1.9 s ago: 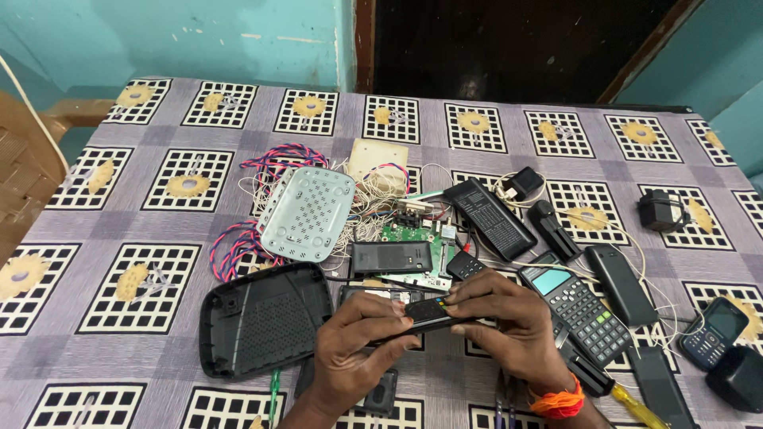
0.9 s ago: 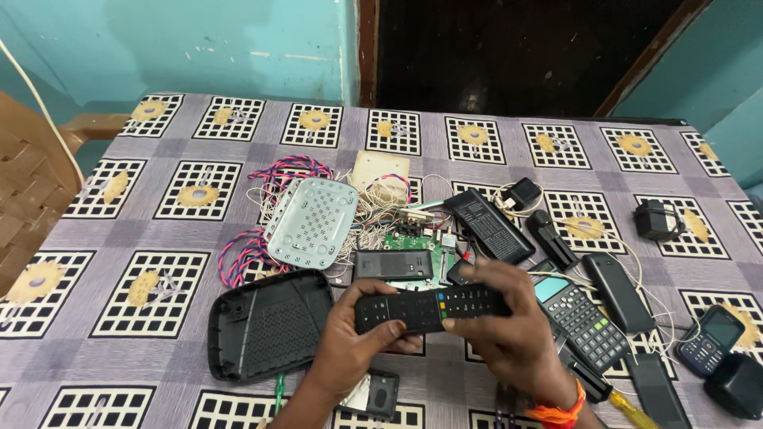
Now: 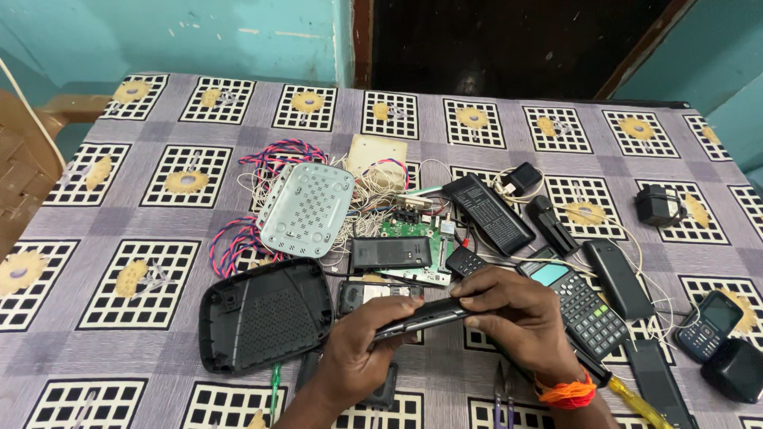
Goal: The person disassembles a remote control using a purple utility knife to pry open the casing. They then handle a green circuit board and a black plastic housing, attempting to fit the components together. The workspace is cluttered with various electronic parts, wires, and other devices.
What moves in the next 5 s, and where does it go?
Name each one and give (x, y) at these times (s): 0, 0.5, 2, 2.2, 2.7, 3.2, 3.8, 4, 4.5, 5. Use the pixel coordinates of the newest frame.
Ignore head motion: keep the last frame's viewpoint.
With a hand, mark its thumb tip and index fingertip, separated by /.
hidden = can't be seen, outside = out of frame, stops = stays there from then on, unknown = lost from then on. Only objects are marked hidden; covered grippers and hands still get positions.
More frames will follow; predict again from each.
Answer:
black remote control with coloured buttons: (432, 316) (424, 305) (418, 291) (417, 293) (433, 292) (429, 306) (430, 309) (419, 324) (427, 313) (427, 319)
left hand: (412, 336)/(406, 311) (396, 312)/(399, 304) (340, 276)/(370, 270) (335, 280)/(367, 268) (352, 293)/(382, 280) (371, 303)/(402, 283) (394, 308)/(390, 256) (390, 295)/(398, 268) (425, 331)/(400, 338) (413, 316)/(404, 328)
right hand: (469, 319)/(468, 310) (455, 307)/(453, 300) (488, 300)/(465, 275) (487, 306)/(468, 278) (508, 313)/(486, 284) (473, 311)/(454, 291) (456, 302)/(435, 305) (426, 345)/(411, 325) (425, 341)/(416, 318) (418, 349)/(412, 319)

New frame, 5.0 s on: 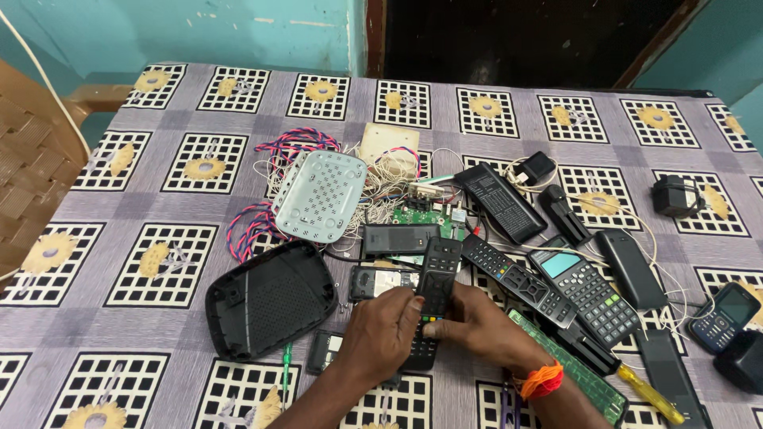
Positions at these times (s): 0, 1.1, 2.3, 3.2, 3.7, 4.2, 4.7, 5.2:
left hand: (420, 299)/(411, 311) (419, 310)/(427, 290) (420, 313)/(431, 290) (396, 297)/(415, 274) (440, 337)/(428, 288) (425, 322)/(421, 294) (414, 313)/(423, 298) (432, 321)/(438, 288)
right hand: (424, 332)/(419, 303) (460, 313)/(455, 294) (465, 313)/(461, 296) (456, 309)/(447, 294) (450, 300)/(437, 299) (432, 329)/(432, 295) (430, 326)/(436, 296) (452, 314)/(447, 281)

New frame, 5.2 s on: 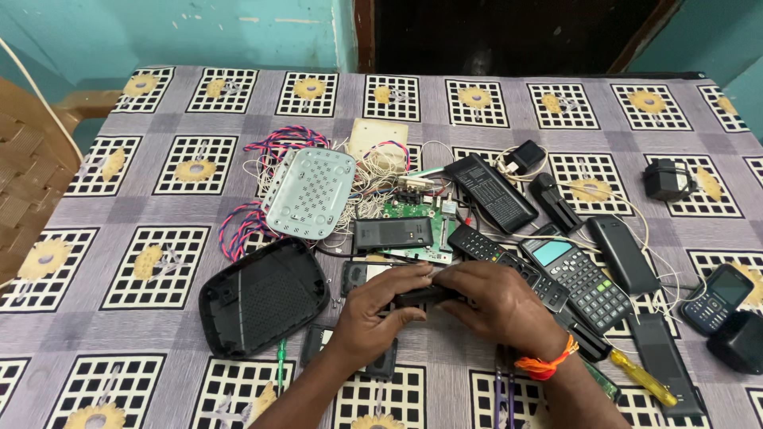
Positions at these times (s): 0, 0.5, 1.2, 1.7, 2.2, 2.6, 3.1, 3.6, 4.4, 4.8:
black remote control with coloured buttons: (429, 294) (422, 279) (421, 289) (436, 275) (426, 293) (424, 291) (427, 279) (429, 277) (438, 283) (437, 285)
left hand: (423, 316)/(427, 283) (397, 299)/(394, 278) (411, 309)/(416, 281) (418, 318)/(419, 267) (422, 308)/(427, 286) (406, 291)/(422, 278) (415, 298)/(425, 265) (420, 298)/(424, 261) (433, 322)/(416, 267) (430, 321)/(416, 270)
right hand: (442, 307)/(437, 274) (462, 289)/(459, 258) (446, 292)/(442, 272) (463, 285)/(458, 266) (459, 262)/(452, 231) (443, 272)/(448, 234) (437, 291)/(463, 221) (432, 295)/(463, 216) (467, 281)/(454, 217) (442, 278)/(448, 237)

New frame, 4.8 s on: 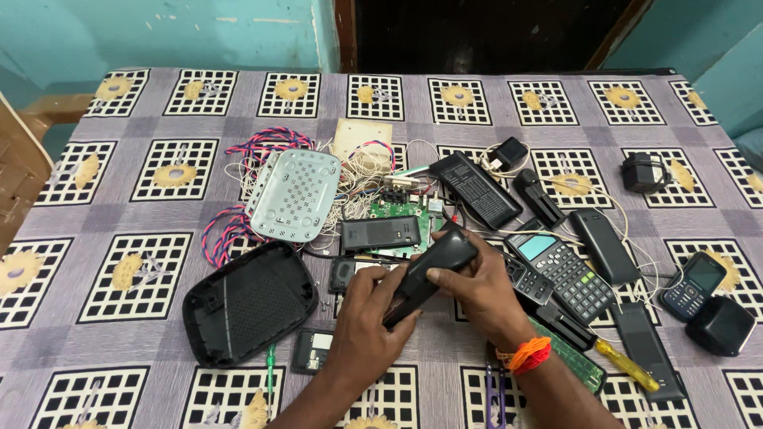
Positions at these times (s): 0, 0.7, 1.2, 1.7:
black remote control with coloured buttons: (423, 280) (440, 303) (428, 304) (408, 282)
left hand: (417, 316)/(403, 266) (432, 330)/(424, 293) (421, 357)/(424, 301) (377, 306)/(380, 276)
right hand: (429, 273)/(433, 232) (452, 270)/(449, 242) (450, 279)/(454, 257) (473, 292)/(468, 277)

